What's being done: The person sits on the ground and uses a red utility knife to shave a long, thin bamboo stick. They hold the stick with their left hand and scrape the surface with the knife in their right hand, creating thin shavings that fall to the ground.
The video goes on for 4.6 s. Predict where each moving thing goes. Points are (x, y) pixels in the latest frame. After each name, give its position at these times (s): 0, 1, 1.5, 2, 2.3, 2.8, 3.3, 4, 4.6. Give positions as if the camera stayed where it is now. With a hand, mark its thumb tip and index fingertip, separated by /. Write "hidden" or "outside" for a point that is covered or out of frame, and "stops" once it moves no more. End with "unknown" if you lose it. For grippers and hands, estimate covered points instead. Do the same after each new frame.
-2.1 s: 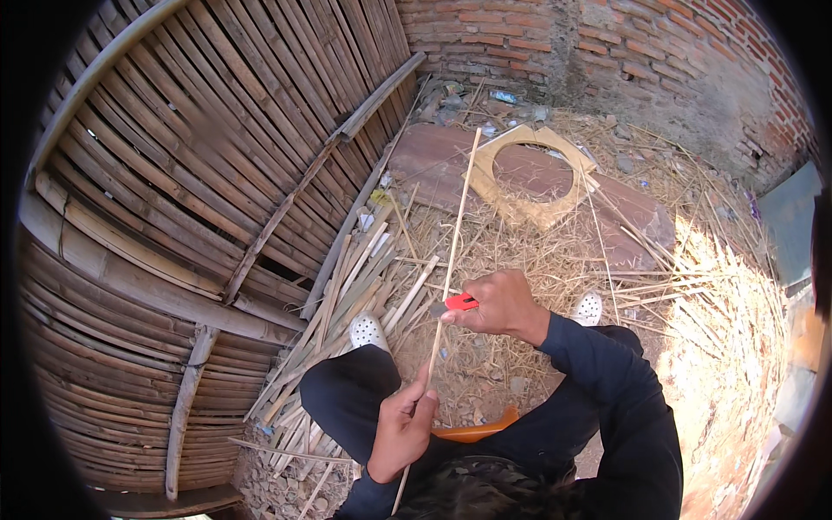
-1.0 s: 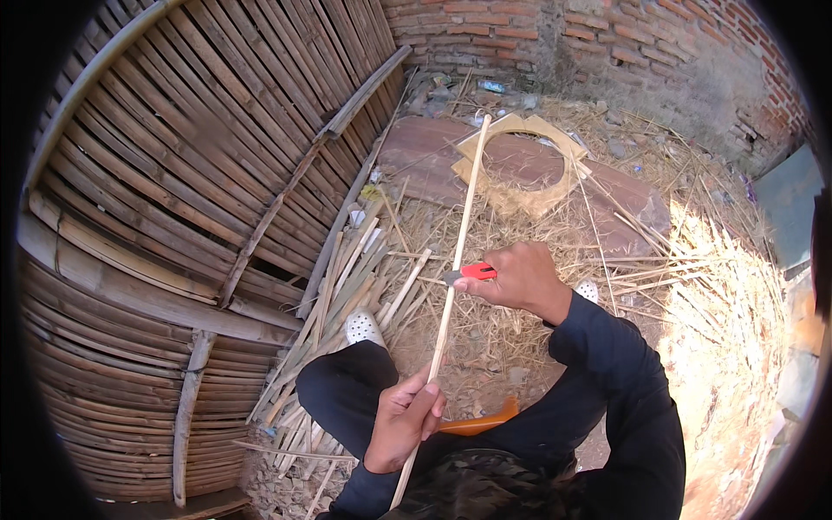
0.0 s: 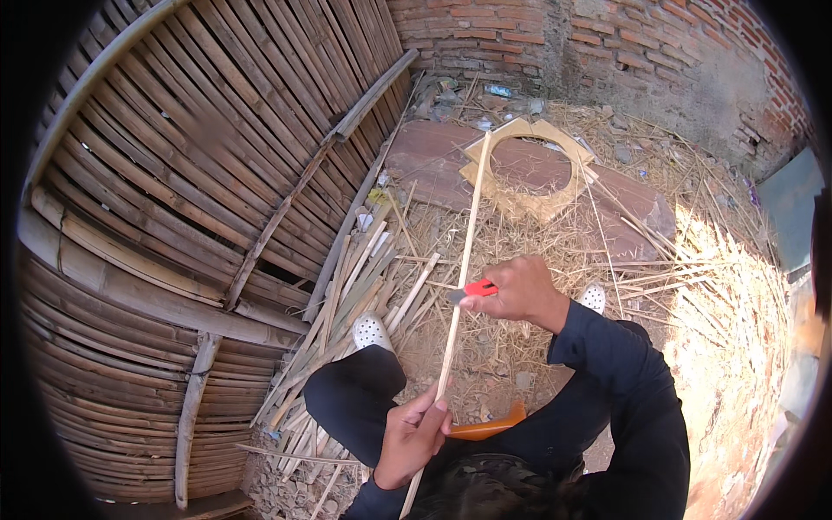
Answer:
long thin bamboo stick: (455, 322) (435, 320) (451, 310) (447, 328) (441, 321) (440, 309) (487, 329) (452, 304) (448, 297)
red utility knife: (480, 289) (519, 224) (467, 324) (484, 257) (466, 299) (477, 259) (544, 175) (482, 319) (474, 296)
left hand: (445, 404)/(452, 379) (426, 392)/(435, 372) (439, 386)/(442, 358) (437, 400)/(437, 372) (433, 399)/(433, 372) (434, 398)/(432, 369) (457, 437)/(463, 411) (438, 392)/(439, 360) (444, 380)/(443, 351)
right hand: (464, 299)/(495, 285) (510, 230)/(539, 241) (454, 334)/(488, 309) (463, 282)/(491, 269) (451, 323)/(469, 290) (459, 278)/(496, 260) (525, 176)/(552, 190) (470, 329)/(504, 306) (457, 320)/(496, 289)

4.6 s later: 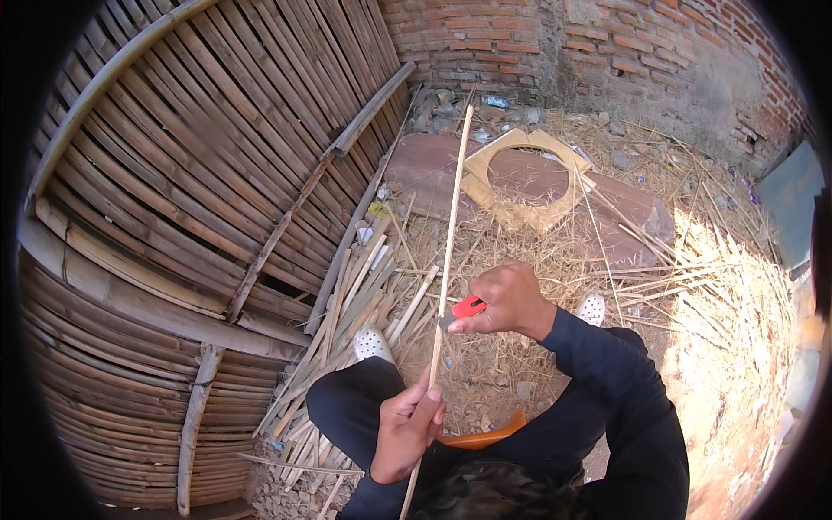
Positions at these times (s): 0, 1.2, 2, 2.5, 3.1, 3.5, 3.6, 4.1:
long thin bamboo stick: (442, 309) (437, 320) (452, 323) (485, 342) (451, 325) (450, 315) stops
red utility knife: (468, 308) (454, 333) (495, 233) (547, 189) (493, 277) (461, 338) (467, 318) (475, 281)
left hand: (438, 391)/(438, 362) (424, 408)/(423, 373) (432, 422)/(433, 386) (450, 452)/(456, 431) (443, 389)/(443, 363) (442, 383)/(440, 357) (443, 388)/(438, 359) (440, 398)/(432, 368)
right hand: (451, 332)/(490, 300) (441, 337)/(470, 313) (469, 263)/(498, 255) (528, 190)/(552, 200) (482, 291)/(513, 286) (454, 347)/(486, 321) (458, 330)/(490, 305) (454, 310)/(484, 292)

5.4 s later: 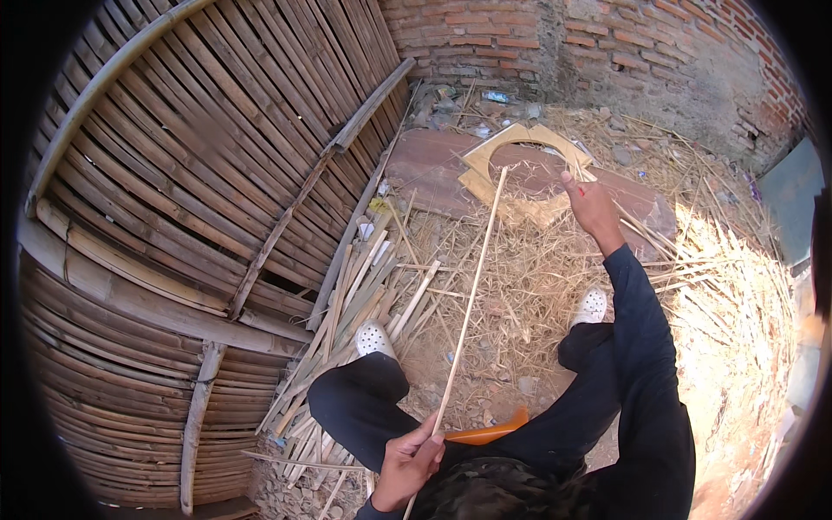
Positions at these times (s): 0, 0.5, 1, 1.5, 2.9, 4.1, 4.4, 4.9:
long thin bamboo stick: (462, 339) (447, 322) (441, 329) (446, 330) (446, 321) (446, 321) (431, 320) (449, 319)
red utility knife: (576, 181) (468, 315) (471, 296) (470, 285) (469, 290) (473, 273) (460, 309) (471, 302)
left hand: (442, 437)/(443, 411) (437, 406)/(438, 376) (434, 412)/(430, 382) (438, 429)/(435, 399) (438, 389)/(445, 367) (436, 395)/(447, 378) (427, 396)/(431, 373) (436, 418)/(439, 392)
right hand: (555, 180)/(578, 212) (453, 340)/(488, 316) (449, 326)/(478, 304) (456, 289)/(491, 276) (455, 304)/(488, 289) (453, 304)/(485, 289) (444, 336)/(478, 310) (455, 303)/(488, 290)

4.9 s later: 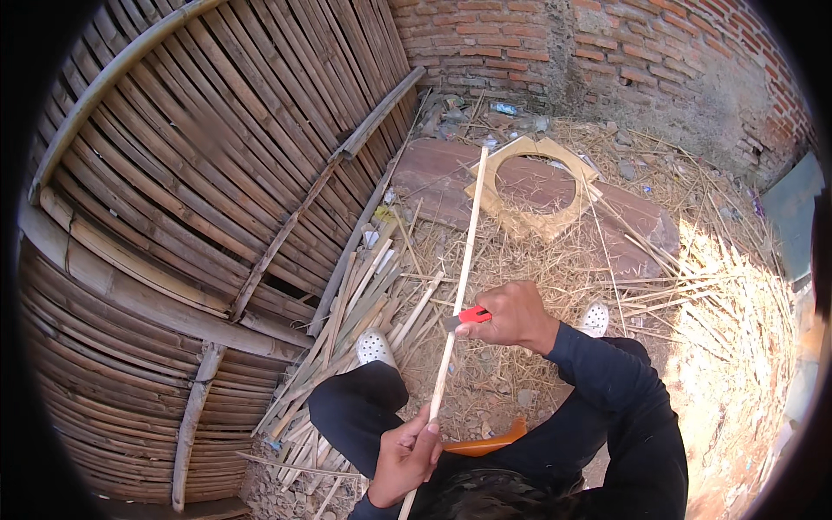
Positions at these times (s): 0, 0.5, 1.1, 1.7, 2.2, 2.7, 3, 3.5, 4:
long thin bamboo stick: (452, 331) (441, 357) (436, 332) (439, 334) (455, 341) (489, 368) (476, 369) (476, 331) (494, 319)
red utility knife: (474, 315) (572, 202) (457, 332) (456, 344) (497, 252) (561, 204) (547, 214) (516, 237) (548, 200)
left hand: (437, 429)/(441, 403) (429, 442)/(433, 419) (429, 406)/(431, 380) (434, 412)/(434, 385) (441, 424)/(443, 396) (456, 460)/(461, 434) (429, 480)/(435, 457) (462, 397)/(462, 369) (451, 437)/(462, 420)
right hand: (459, 316)/(491, 303) (550, 200)/(568, 232) (442, 347)/(476, 326) (443, 346)/(477, 324) (475, 270)/(508, 267) (545, 205)/(568, 209) (610, 194)/(612, 206) (495, 237)/(501, 258) (526, 187)/(524, 212)

